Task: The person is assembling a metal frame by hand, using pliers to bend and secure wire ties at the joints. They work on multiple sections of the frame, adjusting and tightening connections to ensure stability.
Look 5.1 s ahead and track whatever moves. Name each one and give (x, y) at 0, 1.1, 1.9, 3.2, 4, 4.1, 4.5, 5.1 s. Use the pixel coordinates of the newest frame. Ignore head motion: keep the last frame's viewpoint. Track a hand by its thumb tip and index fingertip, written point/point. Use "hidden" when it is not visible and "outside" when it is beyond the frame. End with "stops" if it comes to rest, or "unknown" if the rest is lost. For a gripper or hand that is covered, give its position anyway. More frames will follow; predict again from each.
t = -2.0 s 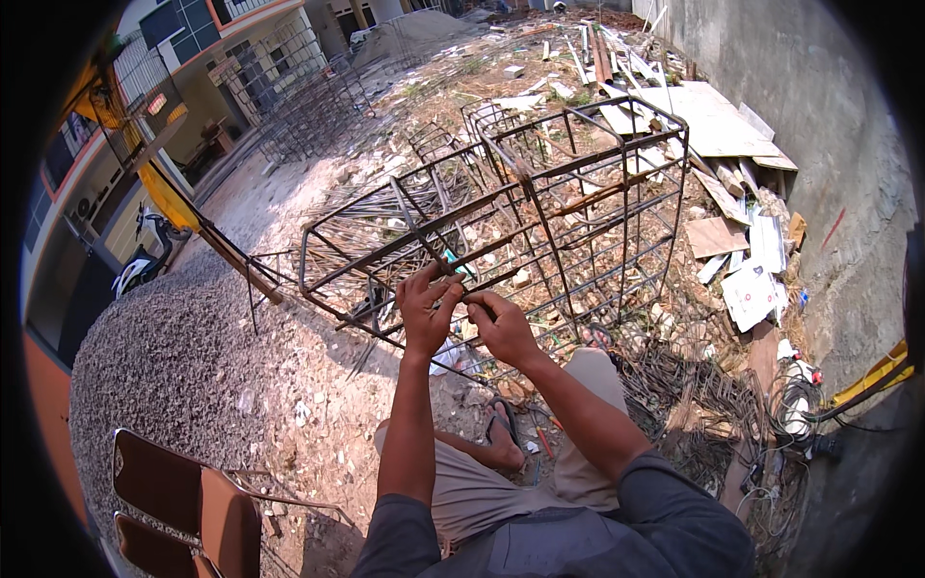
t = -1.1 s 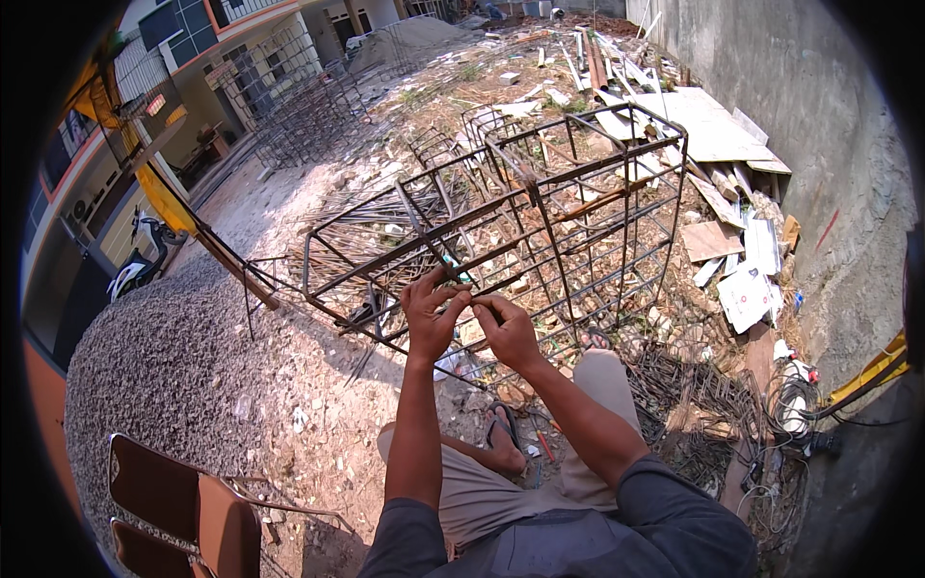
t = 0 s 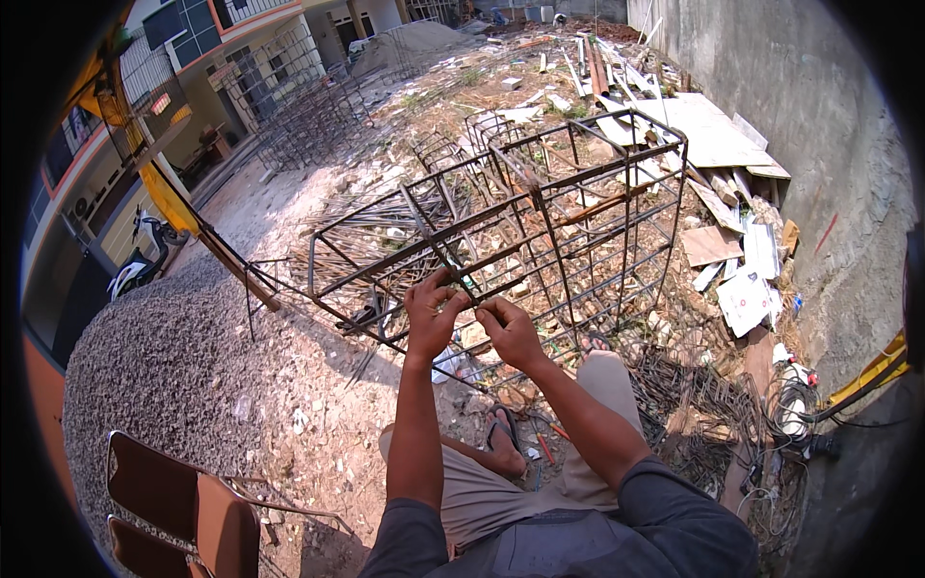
small tying pliers: (490, 312) (489, 312) (491, 317) (501, 322) (565, 330) (565, 331) (577, 331) (575, 334)
left hand: (463, 300)/(462, 300) (472, 305)/(464, 295) (476, 303)/(467, 298) (475, 302)/(467, 296) (461, 285)/(446, 271) stops
right hand: (478, 313)/(478, 314) (475, 312)/(477, 318) (478, 315)/(481, 313) (493, 323)/(489, 321) (554, 331)/(553, 331) (556, 331)/(553, 332) (566, 332)/(563, 333) (565, 332)/(561, 333)

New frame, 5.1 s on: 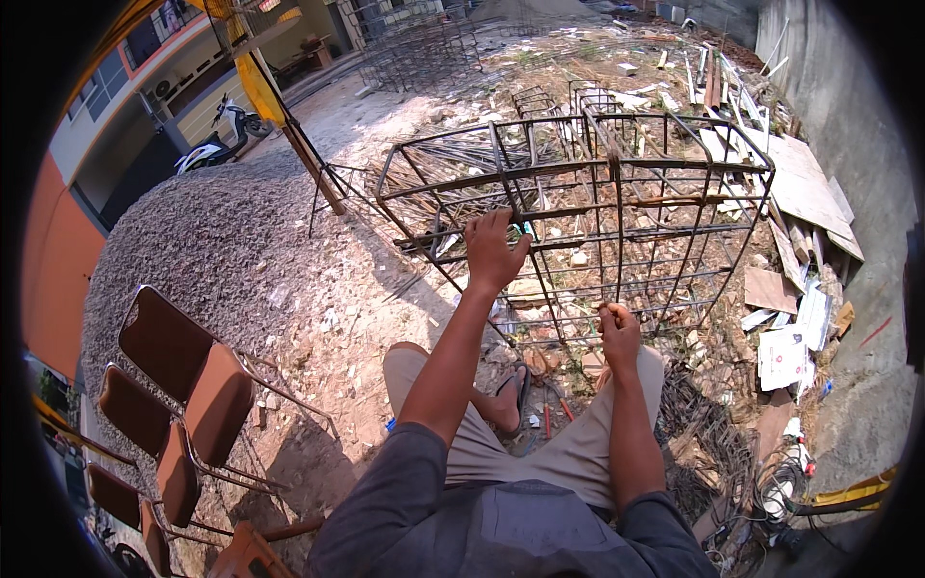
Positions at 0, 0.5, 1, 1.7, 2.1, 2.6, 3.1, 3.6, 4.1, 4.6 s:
rebar cage frame: (582, 214) (586, 210) (579, 207) (581, 244) (596, 269) (611, 301) (606, 299) (613, 322) (628, 319) (632, 298)
small tying pliers: (613, 315) (621, 313) hidden hidden hidden hidden (700, 154) (724, 181) (716, 183) hidden
left hand: (529, 236)/(513, 216) (528, 236)/(514, 213) (520, 236)/(511, 217) (497, 300)/(483, 282) (522, 301)/(518, 282) (490, 336)/(508, 363) (496, 397)/(515, 421) (540, 241)/(509, 228) (593, 182)/(561, 207) (602, 173)/(567, 190)
right hand: (604, 309)/(600, 310) (612, 306)/(610, 307) (637, 130)/(639, 131) (663, 233)/(667, 236) (671, 303)/(673, 307) (707, 148)/(703, 156) (710, 129)/(697, 131) (735, 160)/(716, 160) (723, 157)/(699, 160) (728, 160)/(707, 163)

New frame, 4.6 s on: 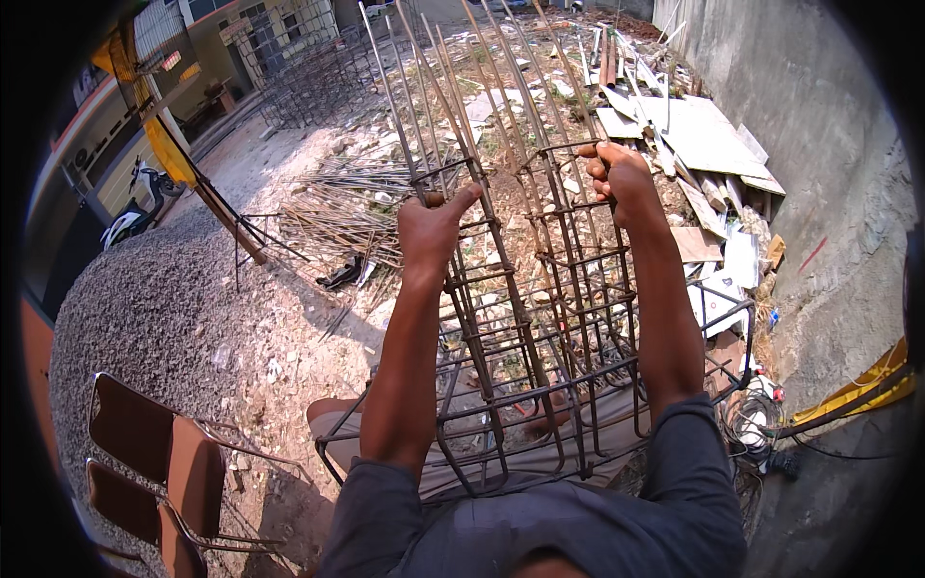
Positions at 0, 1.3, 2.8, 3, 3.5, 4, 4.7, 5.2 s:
rebar cage frame: (530, 296) (502, 253) (495, 282) (496, 278) (495, 280) (496, 281) (499, 283) (508, 281)
left hand: (477, 191)/(450, 213) (472, 243)/(459, 253) (460, 311)/(447, 315) (461, 312)/(445, 317) (455, 313)/(442, 313) (455, 311)/(446, 307) (479, 353)/(485, 353) (485, 358)/(485, 354)
right hand: (602, 147)/(582, 154) (566, 254)/(559, 253) (559, 254)/(546, 260) (559, 256)/(543, 263) (558, 260)/(542, 269) (563, 272)/(555, 271) (491, 356)/(491, 352) (496, 352)/(495, 350)

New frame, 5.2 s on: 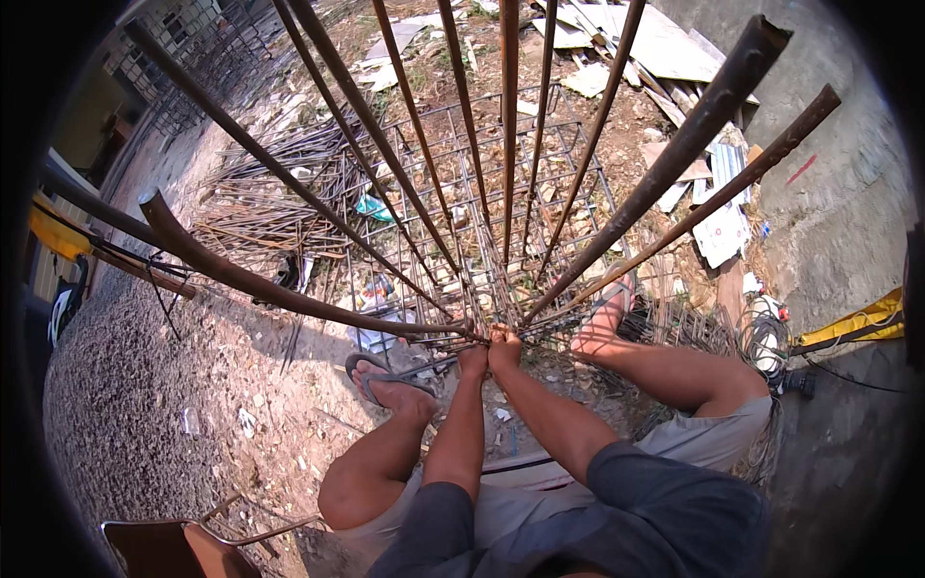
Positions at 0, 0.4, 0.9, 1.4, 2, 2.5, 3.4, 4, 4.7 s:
left hand: (483, 338)/(480, 332) (488, 333)/(481, 323) (488, 338)/(488, 335) (482, 324)/(479, 321) (483, 320)/(477, 316) (486, 319)/(479, 315) (480, 319)/(477, 317) (463, 301)/(468, 296) (465, 296)/(470, 295)
right hand: (495, 330)/(493, 326) (500, 333)/(497, 327) (505, 345)/(502, 337) (499, 346)/(497, 335) (486, 338)/(491, 330) (488, 343)/(492, 322) (489, 342)/(492, 331) (543, 290)/(592, 270) (518, 259)/(573, 232)

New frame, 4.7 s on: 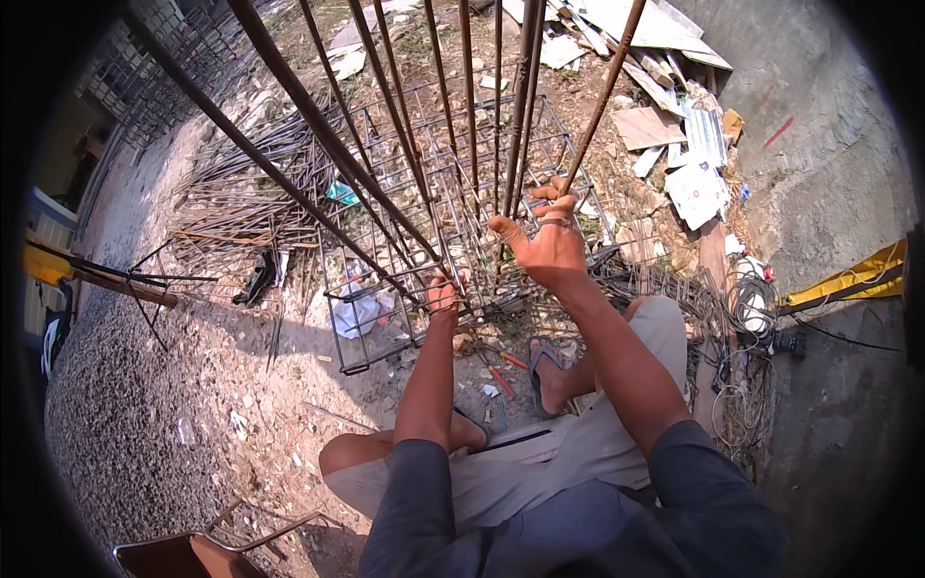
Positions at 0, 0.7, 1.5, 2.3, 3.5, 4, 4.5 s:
rebar cage frame: (455, 217) (466, 213) (460, 231) (456, 226) (461, 246) (451, 260) (459, 257)
small tying pliers: hidden hidden hidden hidden (472, 354) (447, 341) (467, 336)
left hand: (447, 271)/(451, 271) (446, 280)/(445, 274) (444, 292)/(439, 285) (437, 300)/(435, 296) (417, 355)/(418, 349) (433, 340)/(432, 342) (434, 430)/(429, 409)
right hand: (492, 224)/(548, 195) (481, 284)/(519, 254) (500, 277)/(504, 251) (507, 283)/(506, 260) (469, 358)/(473, 351) (439, 337)/(434, 341) (465, 340)/(462, 342)

